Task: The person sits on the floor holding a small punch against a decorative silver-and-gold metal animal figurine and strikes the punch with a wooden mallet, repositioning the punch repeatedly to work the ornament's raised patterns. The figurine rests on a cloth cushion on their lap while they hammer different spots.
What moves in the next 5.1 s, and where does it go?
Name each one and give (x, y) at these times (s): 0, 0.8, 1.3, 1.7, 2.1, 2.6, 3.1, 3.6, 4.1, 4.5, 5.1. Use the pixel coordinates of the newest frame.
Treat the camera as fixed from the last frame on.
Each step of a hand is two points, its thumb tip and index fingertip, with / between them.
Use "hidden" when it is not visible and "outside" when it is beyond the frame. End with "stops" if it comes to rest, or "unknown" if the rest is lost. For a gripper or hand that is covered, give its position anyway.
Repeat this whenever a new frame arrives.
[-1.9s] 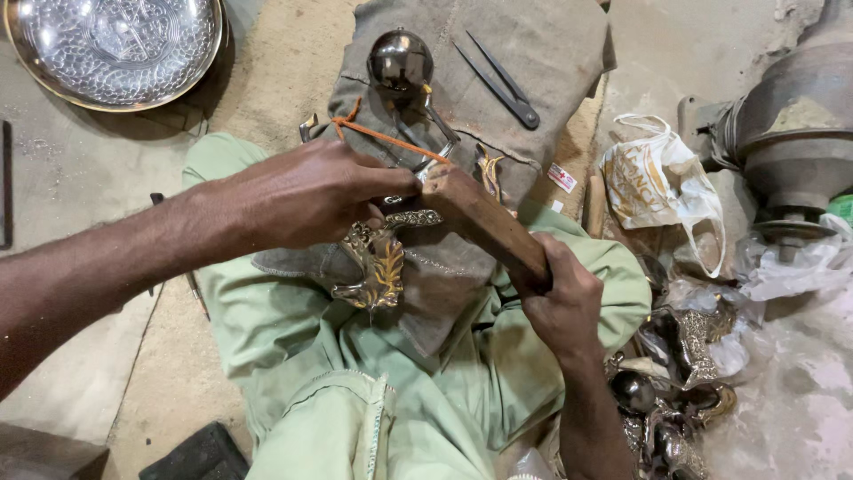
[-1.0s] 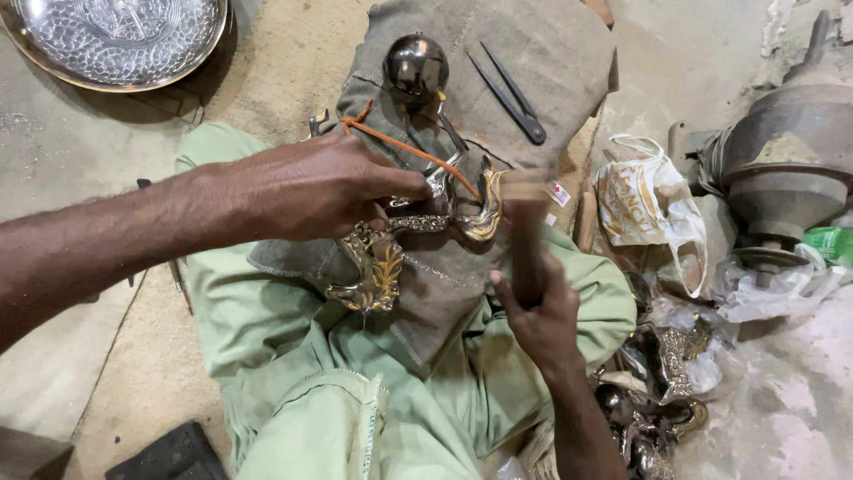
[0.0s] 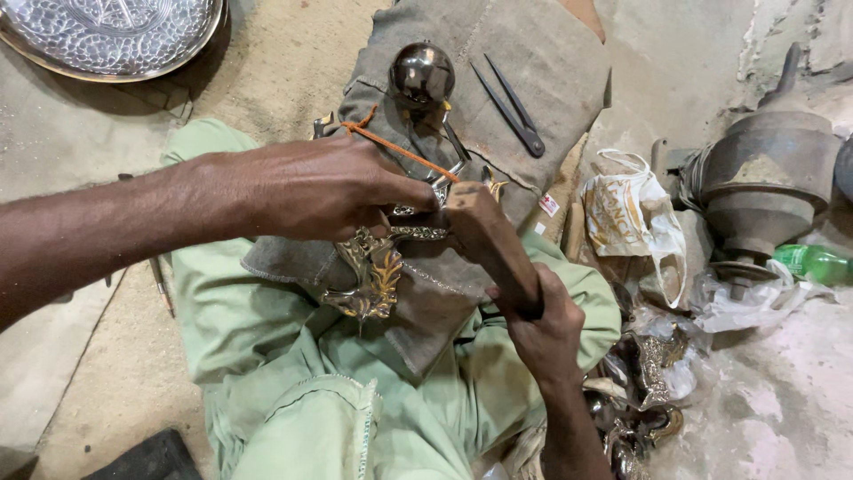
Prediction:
wooden mallet stick: (496, 249) (513, 284) (513, 288) (543, 301) (516, 297) (559, 326) (541, 322) (504, 311) (639, 374) (614, 174) (292, 75)
small dark punch: hidden (145, 106) (306, 177) (423, 229) (421, 242) (417, 243) (418, 238) (414, 240) (188, 66) (262, 176) (267, 180)
left hand: (381, 233)/(417, 209) (190, 139)/(153, 95) (201, 156)/(177, 110) (391, 238)/(445, 224) (386, 243)/(439, 236) (376, 241)/(445, 241) (377, 236)/(440, 236) (374, 235)/(428, 238) (223, 99)/(193, 38) (286, 207)/(267, 161) (290, 204)/(268, 167)
right hand: (492, 296)/(534, 273) (480, 309)/(509, 299) (481, 321)/(502, 320) (481, 333)/(514, 325) (474, 332)/(519, 315) (482, 322)/(509, 319) (473, 325)/(495, 325) (473, 328)/(513, 312) (514, 312)/(563, 304) (489, 257)/(524, 229) (398, 89)/(357, 14)

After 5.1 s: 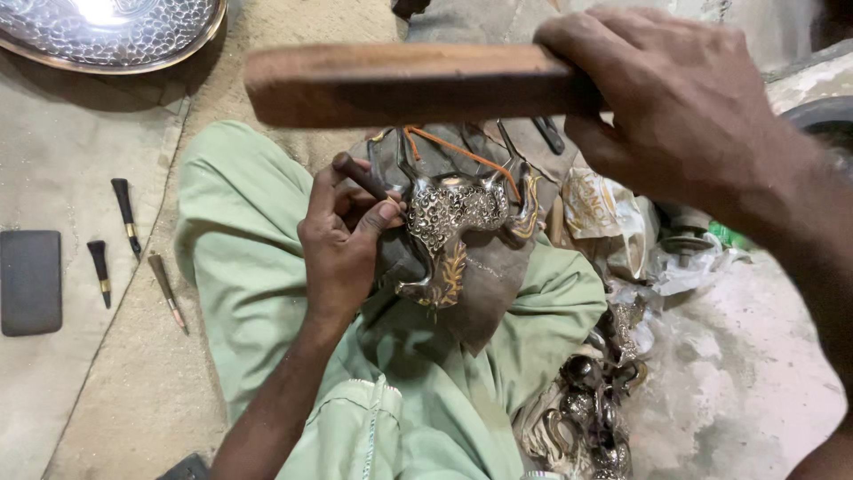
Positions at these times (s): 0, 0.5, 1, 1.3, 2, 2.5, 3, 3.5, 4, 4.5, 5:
wooden mallet stick: (460, 85) (449, 65) (465, 84) (449, 81) (475, 109) (476, 119) (468, 134) (489, 148) (507, 158) (500, 145) (526, 106)
small dark punch: (367, 181) (368, 184) (374, 195) (377, 197) (384, 209) (385, 215) (386, 223) (393, 230) (396, 233) (394, 228) (397, 193)
left hand: (389, 204)/(368, 169) (392, 206)/(369, 181) (398, 209)/(374, 190) (403, 214)/(376, 191) (410, 222)/(380, 194) (411, 230)/(381, 196) (414, 232)/(385, 214) (416, 239)/(388, 215) (417, 240)/(393, 223) (418, 239)/(388, 212) (416, 210)/(391, 168)
right hand: (568, 102)/(549, 38) (562, 36)/(519, 25) (583, 54)/(539, 30) (563, 38)/(527, 17) (575, 70)/(539, 31) (569, 90)/(540, 44) (570, 108)/(543, 64) (576, 109)/(557, 84) (588, 123)/(583, 90) (591, 117)/(581, 87) (609, 98)/(567, 65)

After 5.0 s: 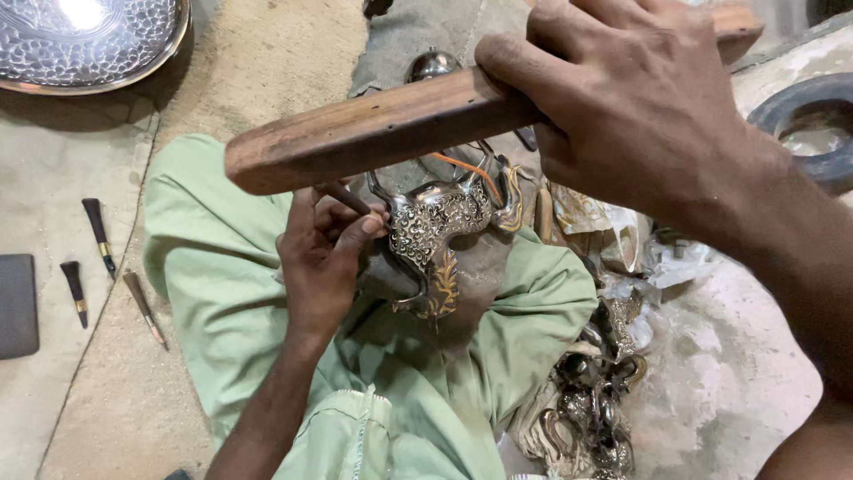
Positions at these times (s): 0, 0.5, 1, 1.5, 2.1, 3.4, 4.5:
wooden mallet stick: (460, 107) (442, 81) (424, 54) (472, 109) (480, 147) (520, 161) (583, 85)
small dark punch: (350, 201) (349, 199) (352, 204) (358, 212) (367, 228) (430, 190) (427, 182)
left hand: (371, 218)/(343, 176) (372, 219)/(346, 181) (375, 224)/(348, 187) (380, 230)/(357, 201) (384, 238)/(363, 211) (419, 202)/(443, 153) (419, 209)/(437, 156)

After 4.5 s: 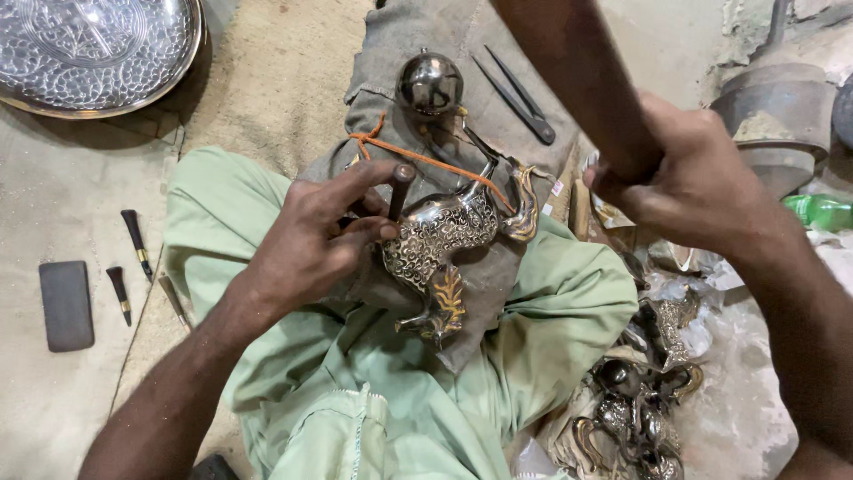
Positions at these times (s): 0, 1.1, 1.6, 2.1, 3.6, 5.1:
wooden mallet stick: (586, 73) (523, 162) (577, 85) (546, 109) (547, 158) (570, 200)
small dark punch: (397, 197) (396, 206) (395, 197) (389, 198) (427, 203) (432, 200)
left hand: (391, 225)/(405, 169) (372, 225)/(399, 172) (370, 224)/(398, 171) (362, 224)/(387, 170) (407, 224)/(457, 180) (399, 216)/(461, 174)
right hand: (615, 180)/(620, 153) (627, 183)/(617, 148) (615, 174)/(630, 166) (629, 183)/(634, 150) (566, 243)/(601, 184) (584, 257)/(606, 218)

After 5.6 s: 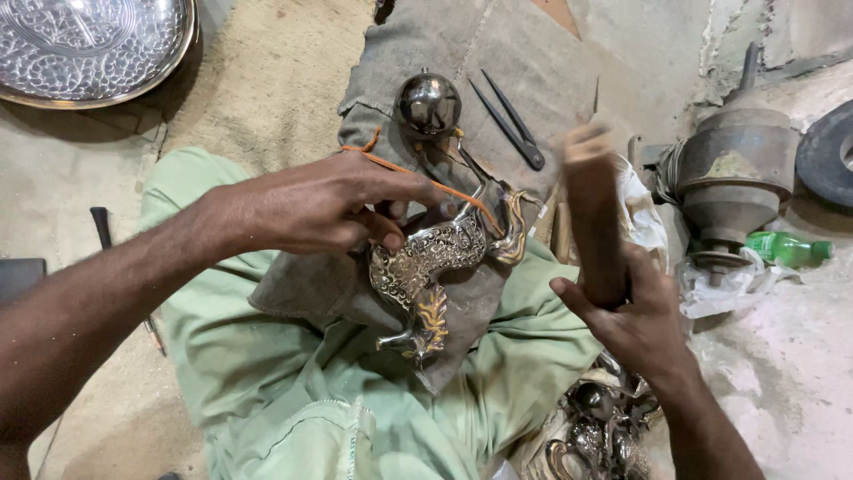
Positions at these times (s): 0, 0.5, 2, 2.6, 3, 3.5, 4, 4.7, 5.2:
wooden mallet stick: (594, 220) (528, 238) (537, 209) (633, 165) (536, 212) (541, 206) (515, 237) (600, 218) (625, 209)
small dark punch: (426, 220) (423, 216) (429, 208) (430, 205) (426, 209) (427, 208) (421, 226) (458, 221) (457, 216)
left hand: (383, 227)/(453, 200) (397, 227)/(450, 193) (411, 238)/(445, 192) (410, 239)/(450, 180) (405, 243)/(447, 190) (403, 241)/(450, 192) (397, 244)/(453, 206) (439, 251)/(477, 212) (432, 250)/(484, 201)
right hand: (561, 290)/(594, 251) (548, 296)/(573, 253) (563, 259)/(581, 222) (560, 251)/(595, 223) (557, 259)/(580, 224) (555, 260)/(573, 224) (552, 277)/(583, 237) (538, 278)/(565, 256) (547, 275)/(571, 247)

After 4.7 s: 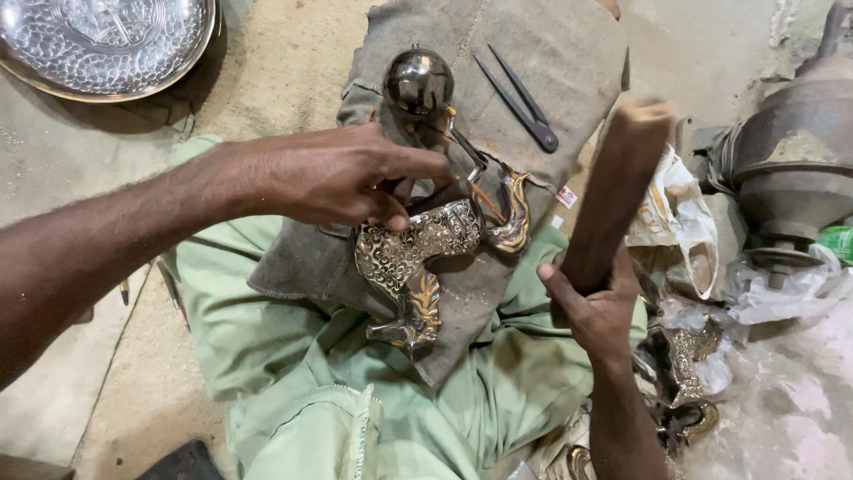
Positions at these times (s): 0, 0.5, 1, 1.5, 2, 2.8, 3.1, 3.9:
wooden mallet stick: (613, 203) (642, 192) (651, 188) (633, 195) (568, 215) (574, 267) (586, 273) (720, 297)
small dark punch: (435, 201) (438, 196) (430, 196) (428, 197) (422, 198) (441, 217) stops
left hand: (413, 232)/(456, 192) (409, 232)/(468, 181) (404, 230)/(454, 183) (400, 230)/(456, 182) (387, 226)/(456, 184) (399, 235)/(467, 213) stops
right hand: (540, 269)/(574, 246) (552, 265)/(581, 235) (550, 267)/(579, 249) (545, 270)/(578, 241) (544, 277)/(581, 238) (542, 317)/(589, 288) (547, 311)/(593, 289) (568, 310)/(610, 295)

